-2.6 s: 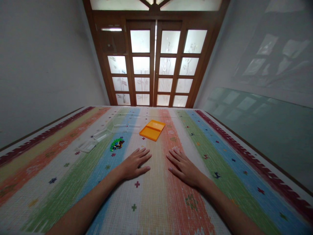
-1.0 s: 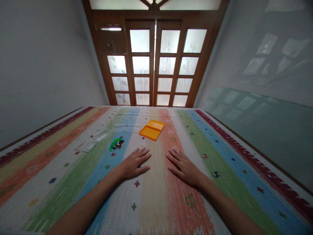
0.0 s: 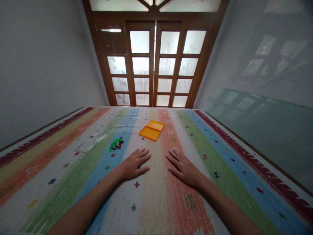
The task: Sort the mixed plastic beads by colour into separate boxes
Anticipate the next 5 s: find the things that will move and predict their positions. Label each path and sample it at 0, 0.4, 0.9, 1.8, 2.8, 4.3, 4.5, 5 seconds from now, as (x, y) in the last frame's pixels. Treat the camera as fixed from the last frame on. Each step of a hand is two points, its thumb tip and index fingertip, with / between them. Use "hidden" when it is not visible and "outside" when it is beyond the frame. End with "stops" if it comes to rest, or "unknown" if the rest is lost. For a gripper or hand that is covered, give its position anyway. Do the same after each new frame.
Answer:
pile of mixed-colour plastic beads: (116, 144) (116, 144) (116, 144) (116, 144) (116, 144) (119, 143) (122, 144) (136, 152)

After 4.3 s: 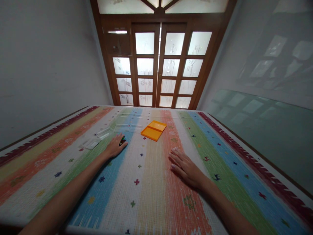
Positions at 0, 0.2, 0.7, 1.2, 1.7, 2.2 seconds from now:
pile of mixed-colour plastic beads: (121, 142) (124, 142) (137, 151) (151, 164) (158, 168) (156, 167)
left hand: (127, 143)/(124, 136) (130, 142)/(129, 138) (143, 151)/(146, 147) (157, 167)/(161, 162) (165, 172)/(166, 171) (161, 175)/(164, 159)

